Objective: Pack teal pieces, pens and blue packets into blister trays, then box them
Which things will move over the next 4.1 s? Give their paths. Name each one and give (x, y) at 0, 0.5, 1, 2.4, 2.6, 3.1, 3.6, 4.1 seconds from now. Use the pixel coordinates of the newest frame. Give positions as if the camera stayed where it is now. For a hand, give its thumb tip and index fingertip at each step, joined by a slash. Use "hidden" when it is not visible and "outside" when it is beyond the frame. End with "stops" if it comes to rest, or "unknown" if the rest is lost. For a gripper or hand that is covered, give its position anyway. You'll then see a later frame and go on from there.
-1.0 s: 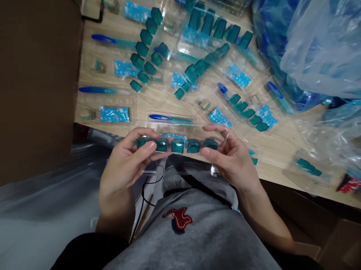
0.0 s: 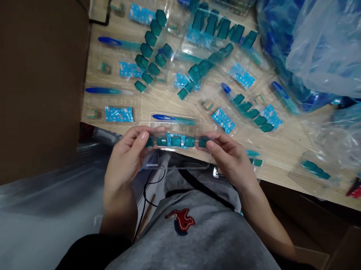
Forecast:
clear blister lid with teal pieces: (176, 142) (173, 130) (176, 139) (253, 168) stops
blister tray with pen and blue packet: (174, 129) (173, 136) (174, 146) (253, 175) stops
clear blister lid with teal pieces: (253, 113) (253, 113) (253, 113) (256, 115) (297, 117) (334, 136) (352, 123) (246, 122)
blister tray with pen and blue packet: (222, 114) (222, 114) (222, 114) (230, 115) (229, 118) (267, 127) (338, 135) (239, 129)
left hand: (150, 129)/(153, 130) (151, 120)/(151, 114) (141, 138)/(136, 121) (215, 134)/(222, 127) (222, 136)/(226, 131) (266, 150)/(280, 143) (284, 145)/outside (214, 125)/(212, 114)
right hand: (206, 140)/(203, 135) (195, 132)/(196, 124) (205, 142)/(210, 130) (265, 135)/(260, 140) (308, 138)/(303, 141) (347, 160)/(341, 158) (327, 147)/(315, 132) (260, 128)/(263, 125)

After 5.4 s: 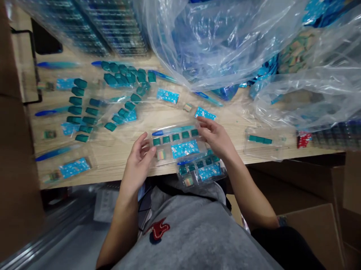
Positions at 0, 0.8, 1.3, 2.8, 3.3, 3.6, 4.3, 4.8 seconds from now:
clear blister lid with teal pieces: (175, 137) (202, 165) stops
blister tray with pen and blue packet: (177, 145) (204, 171) stops
clear blister lid with teal pieces: (122, 79) (122, 79) (136, 86) (205, 113) (201, 111) stops
blister tray with pen and blue packet: (203, 109) (203, 109) (203, 109) (202, 119) (200, 116) stops
clear blister lid with teal pieces: (131, 106) (131, 106) (131, 106) (131, 106) (144, 112) (145, 128) (138, 133) (76, 160)
blister tray with pen and blue packet: (66, 164) (66, 164) (66, 164) (66, 164) (66, 164) (66, 164) (94, 166) (48, 183)
clear blister lid with teal pieces: (118, 120) (118, 120) (118, 120) (118, 120) (124, 122) (135, 137) (142, 137) (142, 137)
left hand: (154, 147)/(147, 133) (127, 128)/(127, 113) (147, 114)/(151, 115) (186, 117)/(184, 104) (140, 144)/(143, 141) (132, 155)/(135, 163) (122, 175)/(117, 171) (110, 179)/(108, 175)
right hand: (197, 128)/(194, 118) (218, 133)/(214, 121) (167, 108)/(166, 102) (220, 117)/(224, 107) (162, 120)/(169, 125) (157, 117)/(167, 110) (147, 131)/(150, 113) (90, 147)/(102, 139)

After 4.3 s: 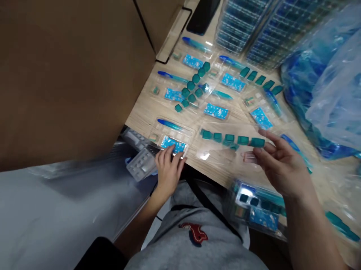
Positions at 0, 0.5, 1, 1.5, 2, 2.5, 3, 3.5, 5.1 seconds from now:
clear blister lid with teal pieces: (230, 140) (199, 139) (170, 134) (168, 136) (285, 163) (299, 163) (316, 166) stops
blister tray with pen and blue packet: (171, 138) (168, 141) (168, 141) (166, 141) (274, 168) (285, 166) (305, 170) stops
clear blister lid with teal pieces: (226, 145) (226, 145) (226, 145) (226, 145) (226, 145) (226, 145) (223, 143) (218, 142) (221, 139)
blister tray with pen and blue packet: (263, 111) (263, 111) (263, 111) (263, 111) (263, 111) (256, 124) (259, 120) stops
left hand: (181, 159)/(179, 152) (211, 171)/(221, 170) (149, 136)/(142, 128) (144, 134)/(143, 133) (236, 145)/(240, 139) (240, 132)/(242, 130) (221, 170)/(225, 163) (175, 111)/(175, 111) (206, 160)/(218, 150)
right hand: (251, 147)/(256, 131) (256, 149)/(230, 136) (190, 142)/(190, 127) (187, 141)/(185, 130) (313, 180)/(309, 164) (319, 180)/(324, 170) (270, 163)/(258, 156) (228, 140)/(223, 141) (253, 125)/(245, 120)

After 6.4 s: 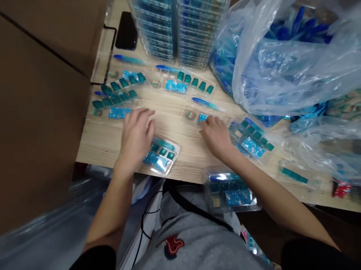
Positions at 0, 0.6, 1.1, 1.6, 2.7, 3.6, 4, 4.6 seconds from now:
clear blister lid with teal pieces: (195, 83) (195, 87) (194, 107) (193, 125) (159, 147) (267, 134) stops
blister tray with pen and blue packet: (203, 114) (195, 130) (200, 134) (192, 131) (158, 155) (260, 141) stops
clear blister lid with teal pieces: (124, 83) (124, 83) (124, 83) (124, 83) (124, 83) (127, 82) (122, 87) (168, 126)
blister tray with pen and blue packet: (173, 80) (173, 80) (173, 80) (173, 80) (173, 80) (173, 80) (173, 79) (192, 120)
left hand: (156, 122)/(160, 114) (185, 102)/(187, 106) (178, 119)/(164, 103) (169, 123)/(172, 115) unknown
right hand: (200, 131)/(197, 128) (207, 131)/(201, 129) (206, 110)/(204, 98) (203, 119)/(196, 114) (177, 148)/(178, 151) (302, 140)/(289, 129) (182, 104)/(177, 91) (194, 133)/(182, 115)

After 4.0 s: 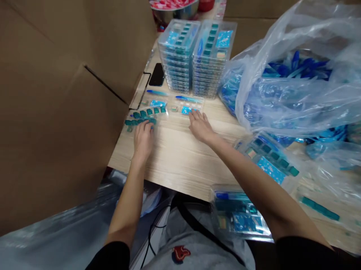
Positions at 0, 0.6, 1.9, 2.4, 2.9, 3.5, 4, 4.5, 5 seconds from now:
clear blister lid with teal pieces: (149, 113) (180, 143) (208, 135) (206, 135) (206, 135) (206, 135) (206, 135) (206, 135) hidden
blister tray with pen and blue packet: (187, 106) (200, 138) (206, 140) (204, 140) (204, 140) (204, 140) (204, 140) (204, 140) hidden
clear blister lid with teal pieces: (139, 122) (139, 122) (140, 130) (157, 145) (179, 142) (162, 153) (168, 154) (167, 154) (206, 134)
blister tray with pen and blue packet: (137, 126) (137, 126) (137, 126) (137, 126) (141, 126) (166, 159) (169, 160) (166, 160) (205, 140)
left hand: (151, 130)/(156, 126) (168, 163)/(170, 169) (160, 141)/(148, 130) (159, 169)/(163, 172) (138, 125)/(134, 120) (150, 156)/(151, 151) (156, 159)/(155, 152) (152, 151)/(149, 145) (190, 133)/(189, 134)
right hand: (193, 125)/(189, 115) (201, 150)/(192, 134) (216, 136)/(214, 131) (177, 143)/(169, 125) (190, 133)/(183, 127) (184, 159)/(187, 158) (188, 158)/(190, 153) (187, 154)/(188, 150) (209, 139)/(212, 138)

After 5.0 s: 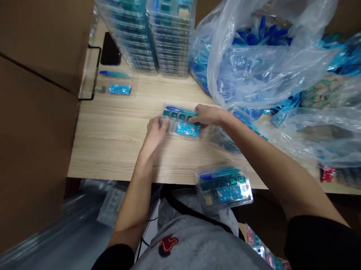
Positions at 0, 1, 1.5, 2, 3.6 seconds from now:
clear blister lid with teal pieces: (181, 117) (201, 121) (215, 124) (199, 62) (199, 62)
blister tray with pen and blue packet: (182, 124) (200, 129) (215, 134) (206, 73) (206, 73)

